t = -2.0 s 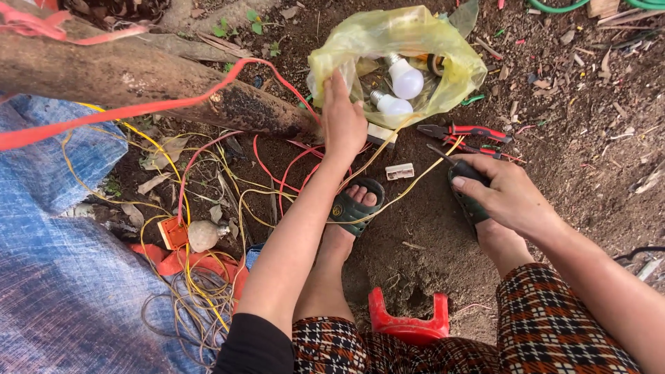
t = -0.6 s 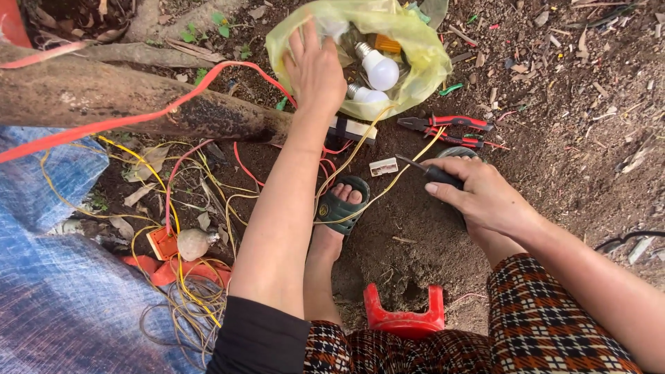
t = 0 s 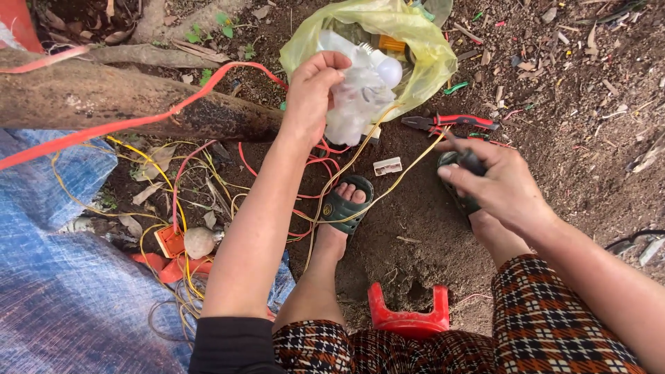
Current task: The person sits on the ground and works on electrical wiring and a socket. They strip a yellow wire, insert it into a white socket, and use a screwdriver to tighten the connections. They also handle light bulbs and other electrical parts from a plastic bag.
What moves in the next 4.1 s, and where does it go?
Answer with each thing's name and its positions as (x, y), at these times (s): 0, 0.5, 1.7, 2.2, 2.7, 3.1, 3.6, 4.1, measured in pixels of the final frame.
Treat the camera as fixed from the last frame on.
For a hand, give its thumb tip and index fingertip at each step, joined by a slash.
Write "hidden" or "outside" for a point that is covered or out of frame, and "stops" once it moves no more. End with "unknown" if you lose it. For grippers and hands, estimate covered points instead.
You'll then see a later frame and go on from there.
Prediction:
black-handled screwdriver: (468, 159) (442, 142) (444, 133) (446, 132) (448, 134) (449, 137) (466, 123) (475, 127)
small clear plastic bag: (351, 93) (375, 93) (401, 109) (402, 112) stops
left hand: (342, 79)/(349, 66) (372, 75)/(358, 49) (392, 96)/(397, 108) (390, 100)/(391, 115) (391, 98)/(376, 89) (396, 101)/(380, 88) (385, 133)/(384, 127) (375, 140)/(373, 135)
right hand: (441, 174)/(435, 150) (419, 160)/(413, 144) (424, 150)/(427, 135) (428, 149)/(431, 133) (432, 145)/(433, 131) (430, 150)/(432, 138) (439, 139)/(444, 125) (448, 140)/(444, 127)

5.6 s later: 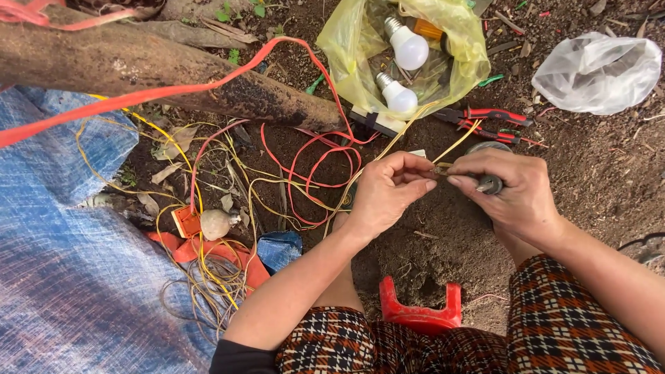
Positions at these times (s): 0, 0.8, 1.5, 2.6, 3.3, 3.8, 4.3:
black-handled screwdriver: (488, 184) (516, 192) outside outside outside outside outside
white rectangular socket: (417, 155) (418, 155) (410, 326) outside outside outside outside
small brass terminal piece: (441, 169) (464, 174) (455, 365) hidden hidden hidden hidden
left hand: (436, 187)/(433, 169) (407, 158)/(411, 153) (409, 325)/(409, 308) outside outside outside outside
right hand: (448, 183)/(450, 174) (476, 185)/(478, 178) outside/(480, 373) outside outside outside outside

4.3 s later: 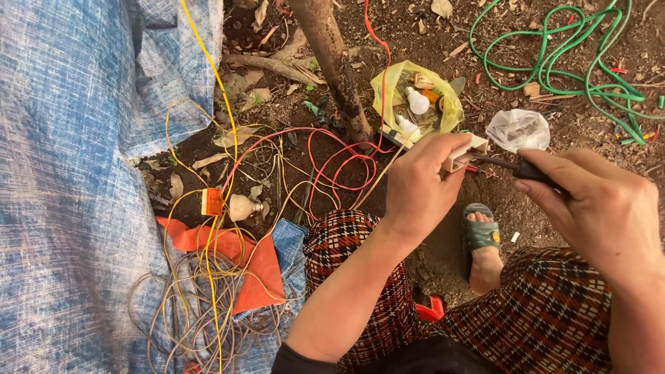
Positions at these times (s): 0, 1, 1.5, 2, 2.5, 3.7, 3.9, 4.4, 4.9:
black-handled screwdriver: (528, 170) (499, 174) (493, 168) (493, 170) (505, 173) (507, 173) (505, 173) (493, 166) (489, 159)
white rectangular socket: (465, 152) (463, 154) (454, 153) (454, 150) (460, 155) (463, 159) (462, 159) (447, 144) (447, 142)
left hand: (465, 163)/(467, 136) (458, 171)/(467, 143) (461, 169)/(457, 143) (461, 166)/(457, 140) (462, 168)/(466, 146) (462, 172)/(469, 147) (462, 172)/(469, 149) (458, 165)/(444, 129) (459, 161)/(448, 129)
right hand: (518, 183)/(526, 148) (495, 170)/(511, 161) (491, 173)/(507, 159) (490, 178)/(509, 157) (502, 176)/(516, 164) (503, 172)/(518, 167) (522, 169)/(515, 162) (496, 169)/(509, 159) (514, 163)/(511, 170)

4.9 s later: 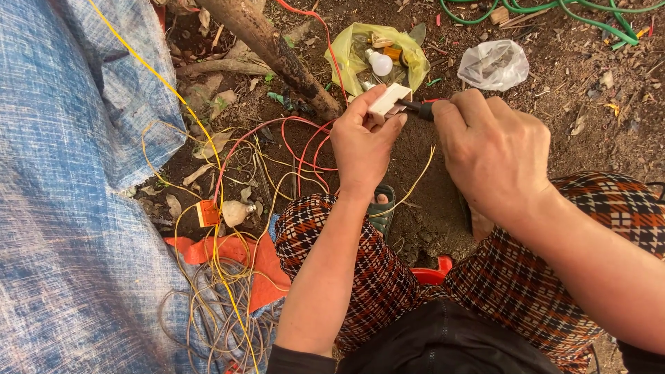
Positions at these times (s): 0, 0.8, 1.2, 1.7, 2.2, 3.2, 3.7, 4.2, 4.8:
black-handled screwdriver: (425, 110) (411, 109) (411, 111) (407, 108) (407, 110) (451, 99) (416, 112) (455, 76) (478, 79)
white rectangular socket: (389, 102) (379, 95) (382, 94) (374, 94) (374, 93) (401, 115) (388, 103) (393, 108) (398, 113)
left hand: (405, 118)/(387, 87) (389, 113)/(371, 86) (395, 113)/(382, 81) (388, 110)/(373, 82) (385, 110)/(372, 81) (407, 129)/(404, 95) (382, 114)/(386, 89) (378, 113)/(388, 92) (383, 109)/(398, 98)
right hand: (451, 108)/(450, 115) (430, 119)/(434, 120) (431, 120)/(436, 120) (404, 119)/(430, 122) (406, 114)/(403, 128) (421, 134)/(420, 110) (398, 132)/(421, 124) (449, 99)/(447, 59) (479, 106)/(501, 70)

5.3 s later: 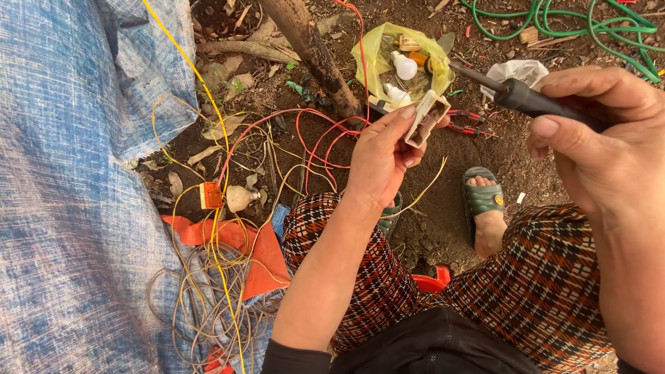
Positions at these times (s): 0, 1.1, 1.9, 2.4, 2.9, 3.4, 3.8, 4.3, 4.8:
black-handled screwdriver: (525, 99) (537, 115) (486, 157) (501, 130) (498, 137) (499, 137) (505, 135) (503, 148) (504, 157)
white rectangular socket: (426, 118) (416, 111) (427, 144) (437, 143) (440, 143) (440, 144) (433, 144) (430, 141) (428, 124)
left hand: (412, 112)/(431, 105) (411, 118)/(412, 98) (408, 126)/(417, 121) (426, 163)/(427, 131) (413, 147)/(423, 131) (417, 152)/(424, 131) (423, 166)/(420, 109) (427, 157)/(429, 129) (423, 136)/(427, 113)
right hand: (537, 126)/(555, 91) (534, 103)/(550, 97) (442, 153)/(440, 136) (457, 134)/(452, 134) (455, 126)/(462, 125) (456, 127)/(460, 126) (455, 146)/(453, 137) (451, 154)/(455, 140) (499, 203)/(493, 136)

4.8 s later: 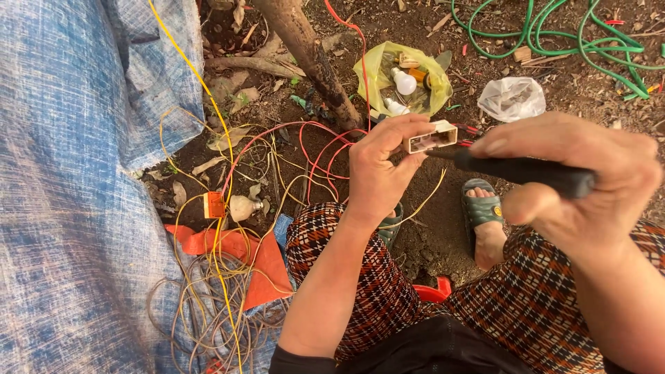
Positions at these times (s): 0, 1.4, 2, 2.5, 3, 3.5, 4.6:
black-handled screwdriver: (504, 168) (469, 162) (489, 136) (499, 143) (507, 150) (490, 144) (437, 143)
white rectangular socket: (431, 137) (423, 139) (432, 130) (455, 154) (449, 138) (438, 135) (420, 131)
left hand: (426, 149)/(430, 127) (422, 152)/(421, 130) (437, 144)/(432, 121) (447, 164)/(458, 141) (440, 151)/(445, 131) (437, 148)/(435, 129) (421, 141)/(417, 123)
right hand: (501, 210)/(494, 149) (457, 185)/(464, 159) (474, 137)/(507, 94) (543, 164)/(503, 185) (513, 158)/(540, 134) (493, 148)/(507, 135) (489, 173)/(455, 133)

